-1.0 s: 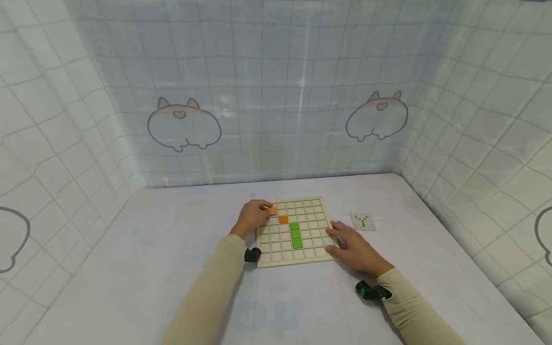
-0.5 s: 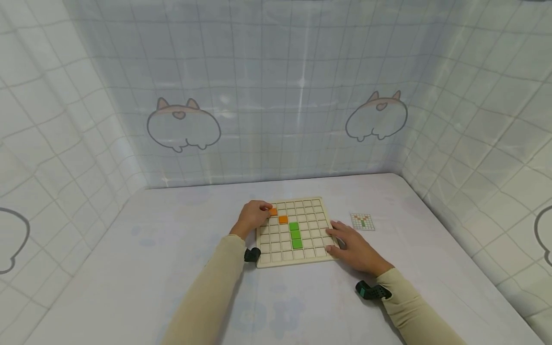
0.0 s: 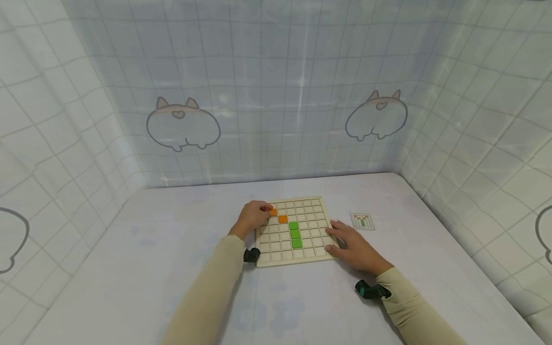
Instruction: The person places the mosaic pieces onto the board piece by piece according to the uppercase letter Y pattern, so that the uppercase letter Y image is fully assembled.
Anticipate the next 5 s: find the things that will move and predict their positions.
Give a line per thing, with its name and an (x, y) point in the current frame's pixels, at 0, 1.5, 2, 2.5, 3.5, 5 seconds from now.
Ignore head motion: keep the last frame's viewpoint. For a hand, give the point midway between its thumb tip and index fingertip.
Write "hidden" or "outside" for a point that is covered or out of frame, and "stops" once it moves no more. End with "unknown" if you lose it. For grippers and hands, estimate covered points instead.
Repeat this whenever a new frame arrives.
left hand: (264, 212) (232, 215) (219, 223) (225, 234) (229, 236) (227, 230)

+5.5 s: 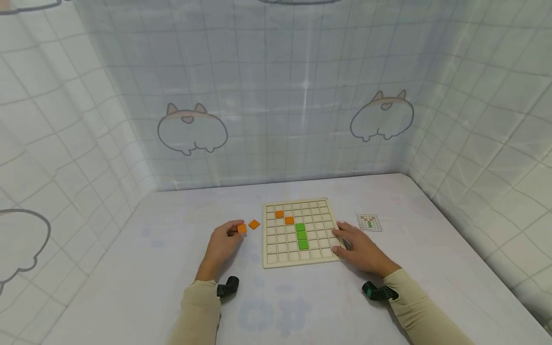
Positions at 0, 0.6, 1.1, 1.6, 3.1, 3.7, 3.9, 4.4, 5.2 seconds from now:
orange square mosaic tile: (241, 228) (241, 226) (242, 227) (253, 227) (295, 226) (300, 222) (301, 218) (305, 215) (307, 217)
left hand: (236, 230) (234, 227) (236, 229) (247, 228) (289, 227) (295, 224) (296, 219) (300, 216) (300, 217)

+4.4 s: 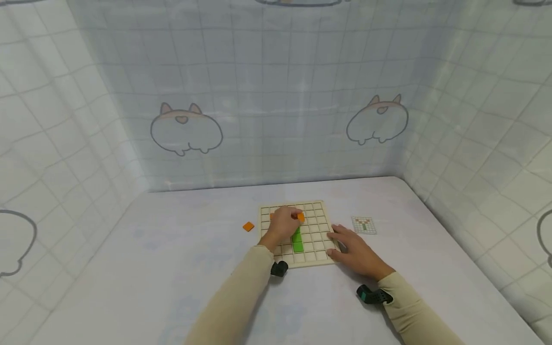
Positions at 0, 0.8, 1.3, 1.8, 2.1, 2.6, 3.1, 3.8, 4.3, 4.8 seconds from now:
left hand: (295, 218) (295, 219) (294, 220) (294, 221) (295, 222) (296, 221) (281, 216) (237, 221) (236, 226) (236, 226)

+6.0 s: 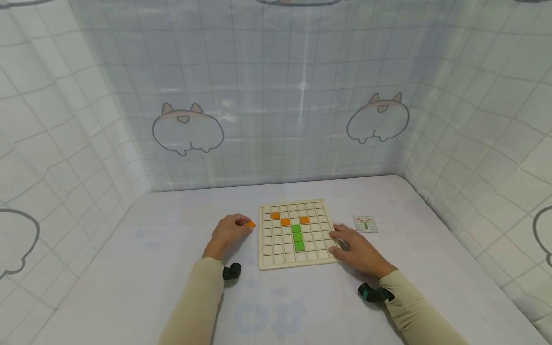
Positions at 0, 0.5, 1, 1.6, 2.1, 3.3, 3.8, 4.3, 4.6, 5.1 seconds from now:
orange square mosaic tile: (251, 224) (251, 224) (250, 226) (249, 222) (248, 216) (281, 212) (292, 212) (296, 210) (301, 209) (306, 205)
left hand: (242, 228) (242, 227) (242, 228) (239, 226) (240, 217) (274, 211) (285, 213) (289, 210) (293, 209) (298, 205)

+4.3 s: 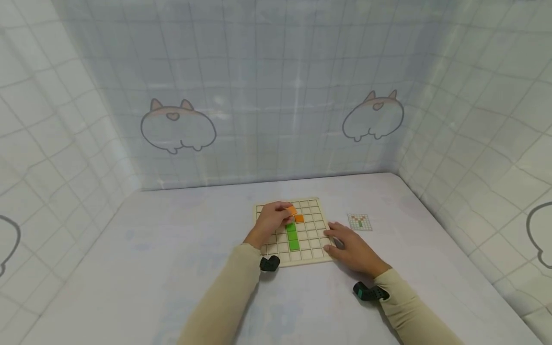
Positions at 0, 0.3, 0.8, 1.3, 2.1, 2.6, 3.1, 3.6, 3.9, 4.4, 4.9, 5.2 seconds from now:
orange square mosaic tile: (292, 210) (296, 208) (302, 204) (304, 207) (307, 209) stops
left hand: (284, 210) (288, 208) (293, 205) (297, 207) (299, 209) (299, 209) (299, 211) (299, 211) (299, 211) (292, 202) (277, 205) (267, 206)

